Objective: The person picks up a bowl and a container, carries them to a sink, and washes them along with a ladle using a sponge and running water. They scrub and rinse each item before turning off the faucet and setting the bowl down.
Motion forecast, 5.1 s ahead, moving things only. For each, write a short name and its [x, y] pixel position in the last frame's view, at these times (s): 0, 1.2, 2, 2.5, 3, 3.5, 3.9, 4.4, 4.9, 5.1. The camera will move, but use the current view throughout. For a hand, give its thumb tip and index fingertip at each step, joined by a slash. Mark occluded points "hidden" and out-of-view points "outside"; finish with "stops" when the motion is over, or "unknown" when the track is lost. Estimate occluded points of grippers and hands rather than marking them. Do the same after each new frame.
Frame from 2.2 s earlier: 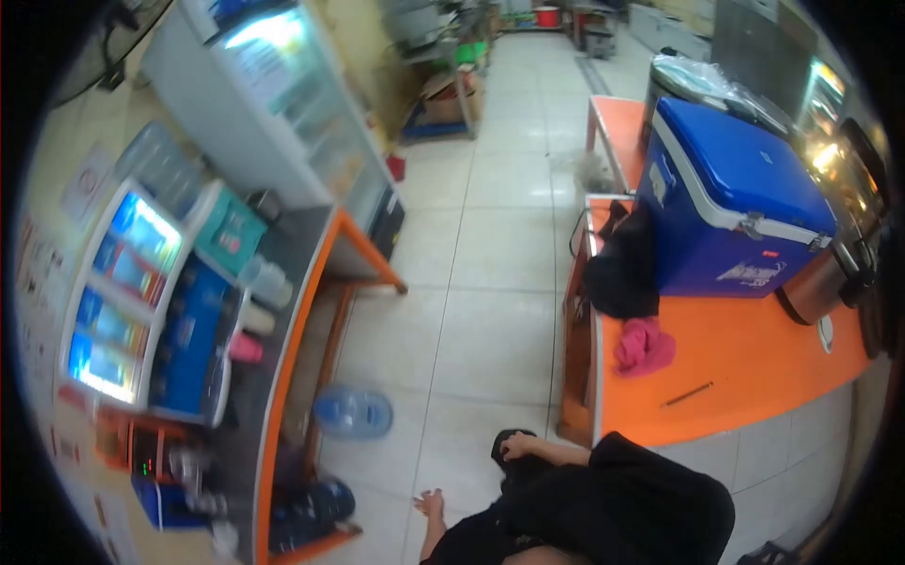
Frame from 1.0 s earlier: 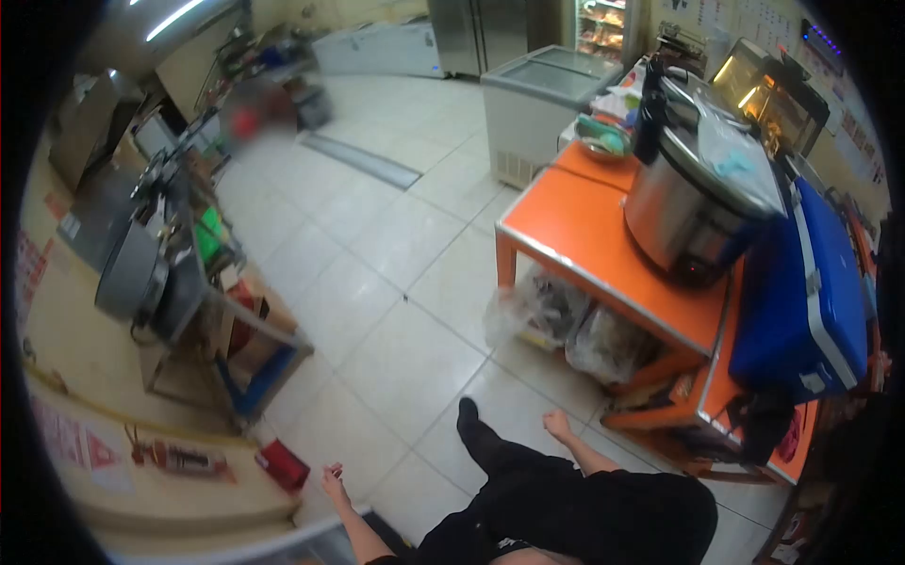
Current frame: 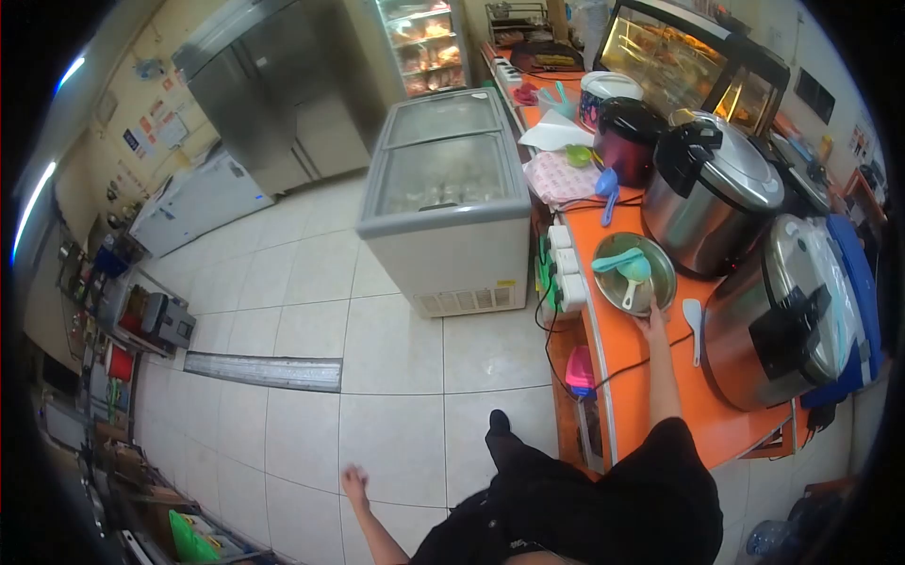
stainless steel bowl: [633, 274] [402, 156] [299, 235] [224, 257] [180, 263] [163, 234] [153, 231] [141, 232] [130, 241] [127, 249]
teal plastic ladle: [628, 263] [389, 167] [294, 248] [223, 265] [178, 271] [162, 240] [152, 236] [140, 237] [129, 244] [126, 252]
cream rice paddle: [631, 288] [411, 185] [319, 247] [240, 259] [191, 270] [170, 242] [160, 236] [147, 236] [135, 244] [131, 252]
clear plastic container: [557, 102] [556, 104] [482, 75] [301, 180] [200, 231] [190, 208] [169, 211] [169, 211] [148, 226] [140, 234]
teal plastic rice mold scoop: [559, 102] [559, 106] [486, 77] [304, 183] [201, 230] [190, 209] [170, 212] [169, 212] [148, 227] [141, 235]
left hand: [356, 472]/[358, 470] [369, 187]/[375, 191] [293, 273]/[298, 276] [229, 283]/[233, 281] [179, 283]/[181, 287] [161, 251]/[163, 250] [151, 245]/[153, 245] [140, 245]/[142, 244] [130, 250]/[132, 250] [127, 257]/[128, 257]
right hand: [653, 291]/[651, 296] [565, 106]/[563, 110] [481, 117]/[485, 118] [311, 168]/[316, 169] [213, 221]/[216, 222] [197, 204]/[199, 200] [177, 207]/[179, 205] [172, 206]/[175, 205] [151, 222]/[154, 220] [144, 230]/[146, 230]

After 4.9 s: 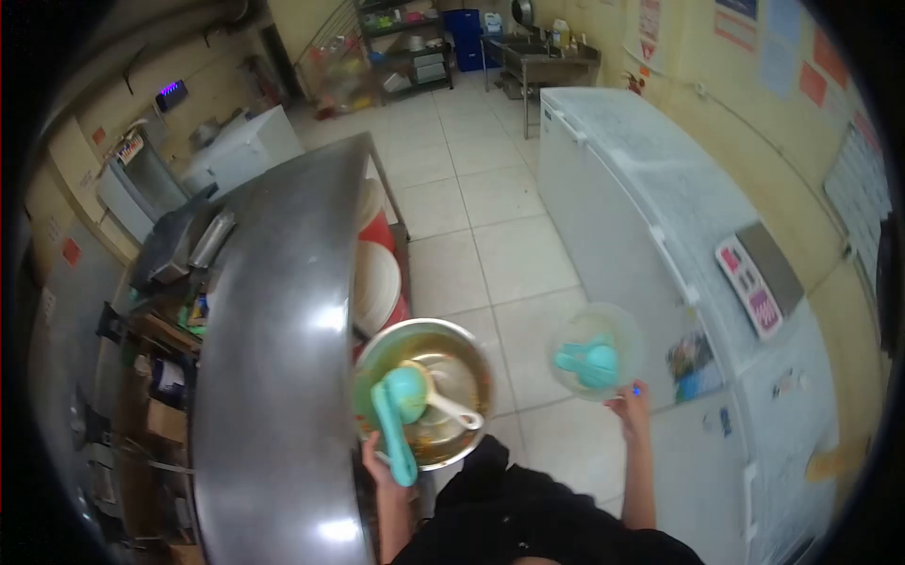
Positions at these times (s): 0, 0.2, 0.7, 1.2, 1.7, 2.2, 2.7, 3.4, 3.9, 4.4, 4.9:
stainless steel bowl: [423, 393] [399, 288] [428, 138] [424, 83] [444, 55] [457, 44] [494, 31] [533, 66] stops
teal plastic ladle: [399, 407] [382, 311] [418, 157] [414, 96] [435, 63] [449, 50] [489, 36] [532, 71] stops
cream rice paddle: [441, 403] [416, 306] [442, 155] [430, 97] [447, 65] [459, 52] [495, 38] [534, 74] [541, 78] stops
clear plastic container: [597, 352] [538, 251] [540, 183] [486, 79] [510, 52] [518, 36] [540, 63] [552, 73] [543, 46] stops
teal plastic rice mold scoop: [590, 363] [542, 277] [551, 209] [492, 99] [518, 68] [526, 47] [546, 74] [553, 83] stops
left hand: [374, 435]/[389, 423] [364, 334]/[375, 328] [407, 160]/[411, 160] [409, 98]/[412, 100] [430, 65]/[431, 67] [445, 50]/[446, 53] [482, 33]/[484, 36] [524, 67]/[524, 69] [530, 70]/[530, 74] [519, 17]/[520, 17] [501, 15]/[502, 16]
right hand: [622, 389]/[632, 381] [570, 286]/[576, 283] [563, 200]/[571, 206] [502, 89]/[505, 92] [519, 61]/[522, 63] [524, 44]/[524, 46] [541, 69]/[543, 73] [549, 78]/[551, 81] [553, 28]/[558, 34] [553, 31]/[560, 34] [546, 50]/[550, 51]

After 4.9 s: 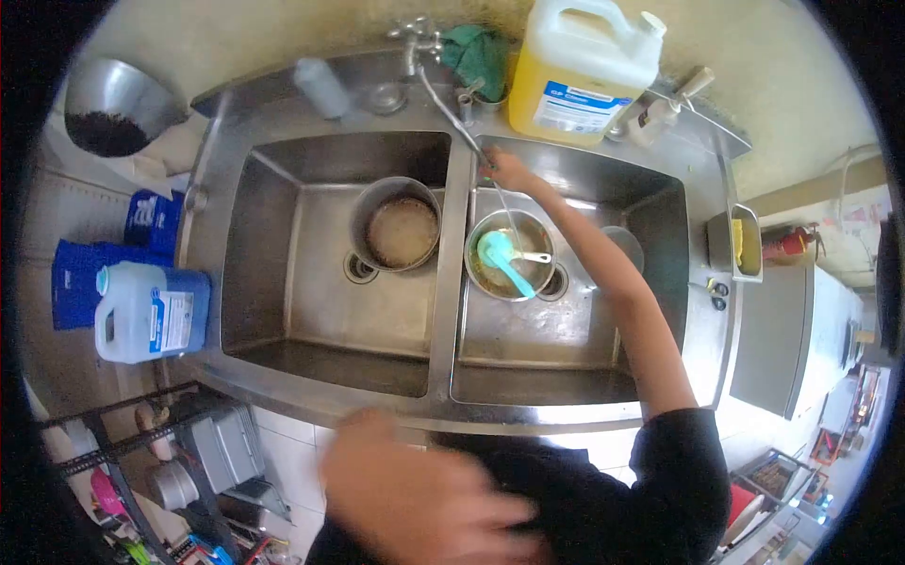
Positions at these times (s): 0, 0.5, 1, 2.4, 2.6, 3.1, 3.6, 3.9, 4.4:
teal plastic ladle: [499, 256] [499, 256] [499, 256] [499, 256] [499, 256] [499, 256] [505, 242] [515, 231] [526, 249]
faucet hose with green clamp: [452, 117] [459, 123] [459, 123] [460, 131] [468, 122] [445, 127] [445, 134] [451, 126] [451, 126]
left hand: outside [424, 548]/[434, 541] [486, 236]/[492, 234] [487, 291]/[485, 290] [490, 292]/[488, 292] [515, 261]/[504, 270] [503, 231]/[510, 231] [508, 231]/[515, 232] [515, 256]/[525, 255]
right hand: [480, 169]/[485, 151] [450, 43]/[454, 50] [483, 92]/[486, 87] [481, 174]/[479, 163] [500, 163]/[497, 150] [480, 173]/[483, 160] [481, 178]/[484, 164] [696, 195]/[697, 182] [732, 235]/[729, 238]

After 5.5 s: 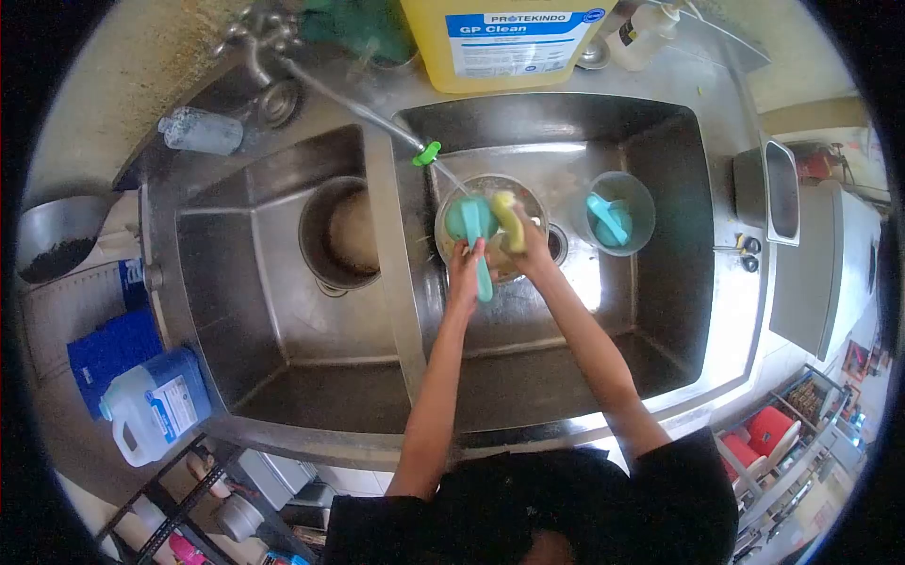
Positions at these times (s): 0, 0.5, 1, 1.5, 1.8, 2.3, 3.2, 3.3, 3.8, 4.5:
yellow sponge: [509, 220] [491, 221] [486, 218] [481, 212] [470, 210] [470, 225] [491, 224] [469, 229] [469, 217] [497, 244]
left hand: [475, 240]/[482, 240] [475, 242]/[487, 255] [469, 243]/[488, 255] [467, 241]/[481, 252] [477, 245]/[488, 257] [471, 248]/[486, 259] [475, 255]/[492, 268] [476, 254]/[493, 268] [455, 245]/[467, 259] [460, 231]/[484, 245]
right hand: [516, 210]/[510, 210] [497, 248]/[497, 225] [491, 209]/[491, 217] [496, 220]/[499, 214] [477, 202]/[477, 198] [466, 215]/[470, 209] [502, 219]/[501, 211] [481, 226]/[481, 221] [482, 211]/[481, 203] [508, 225]/[495, 228]

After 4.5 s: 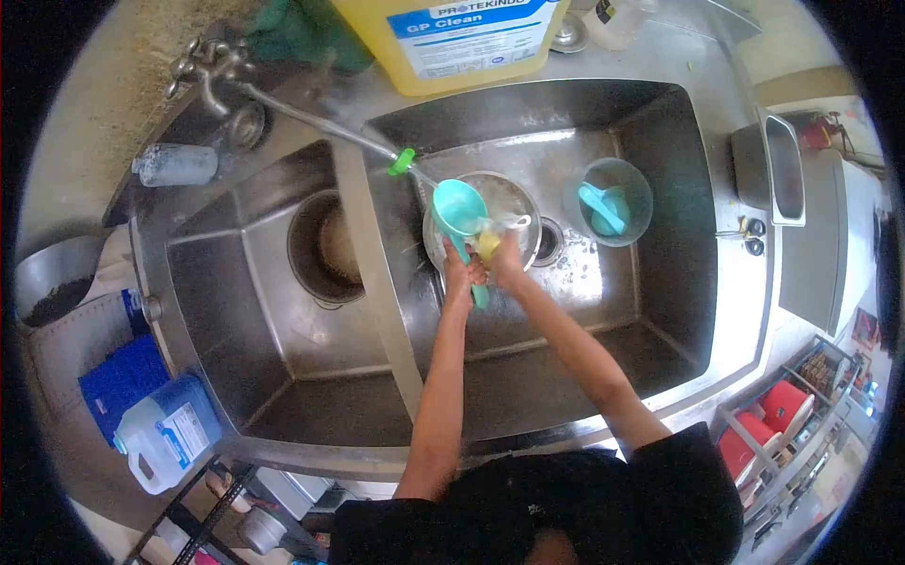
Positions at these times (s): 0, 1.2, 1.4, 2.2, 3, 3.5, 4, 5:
teal plastic ladle: [458, 215] [471, 219] [470, 219] [466, 229] [526, 304] [514, 304] stops
cream rice paddle: [515, 222] hidden hidden hidden hidden [494, 222] [477, 224] [488, 224]
yellow sponge: [488, 244] hidden hidden hidden hidden [516, 292] [483, 189] [464, 167]
left hand: [445, 238]/[472, 249] [466, 254]/[467, 258] [449, 238]/[471, 253] [486, 261]/[463, 257] [530, 329]/[520, 318] [506, 251]/[511, 246] [485, 254]/[478, 254] [481, 240]/[489, 248]
right hand: [497, 225]/[483, 229] [458, 222]/[468, 226] [479, 201]/[482, 218] [486, 207]/[489, 203] [503, 236]/[510, 232] [507, 273]/[512, 265] [490, 199]/[481, 186] [459, 193]/[456, 185]

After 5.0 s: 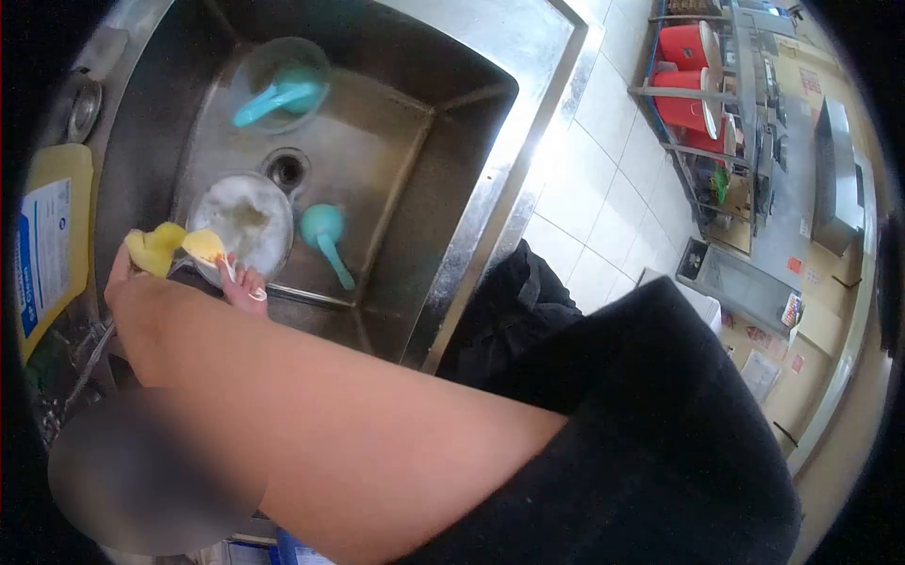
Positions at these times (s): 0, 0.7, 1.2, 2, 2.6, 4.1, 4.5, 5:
stainless steel bowl: [240, 229] [240, 229] [240, 229] [240, 229] [240, 229] [256, 225] [291, 208] [313, 215]
cream rice paddle: [205, 249] [209, 274] [185, 247] [192, 245] [204, 262] [359, 205] hidden hidden
yellow sponge: [154, 249] [180, 227] [199, 212] [200, 257] [195, 214] [324, 198] [374, 204] [362, 213]
left hand: [217, 261]/[232, 253] [228, 277]/[231, 269] [208, 261]/[206, 251] [219, 266]/[224, 255] [228, 281]/[239, 271] [371, 233]/[345, 233] [365, 239]/[364, 238] [322, 267]/[325, 262]
right hand: [171, 264]/[168, 260] [185, 265]/[178, 260] [196, 208]/[188, 203] [206, 257]/[201, 258] [191, 215]/[194, 205] [303, 196]/[311, 196] [350, 192]/[359, 195] [337, 196]/[350, 200]

